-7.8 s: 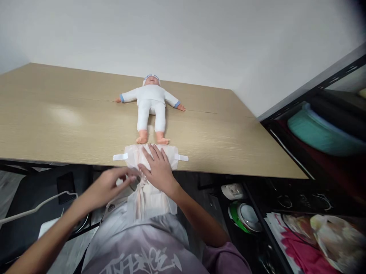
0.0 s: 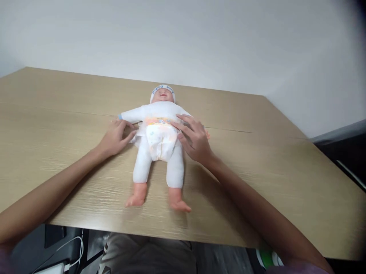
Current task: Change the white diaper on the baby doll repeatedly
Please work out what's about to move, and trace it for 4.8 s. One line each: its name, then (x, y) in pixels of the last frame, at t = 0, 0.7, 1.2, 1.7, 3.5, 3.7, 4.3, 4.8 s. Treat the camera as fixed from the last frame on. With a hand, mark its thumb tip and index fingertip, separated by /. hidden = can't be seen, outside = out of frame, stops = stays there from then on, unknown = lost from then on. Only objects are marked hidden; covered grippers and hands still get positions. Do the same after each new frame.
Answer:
left hand: (137, 133)/(134, 130) (142, 119)/(134, 126) (150, 117)/(142, 126) (130, 132)/(120, 139) unknown
right hand: (178, 134)/(168, 124) (144, 131)/(144, 133) (144, 126)/(148, 114) (147, 125)/(145, 126) (147, 122)/(158, 124) (152, 117)/(160, 123) (167, 138)/(162, 137) (168, 159)/(171, 160)

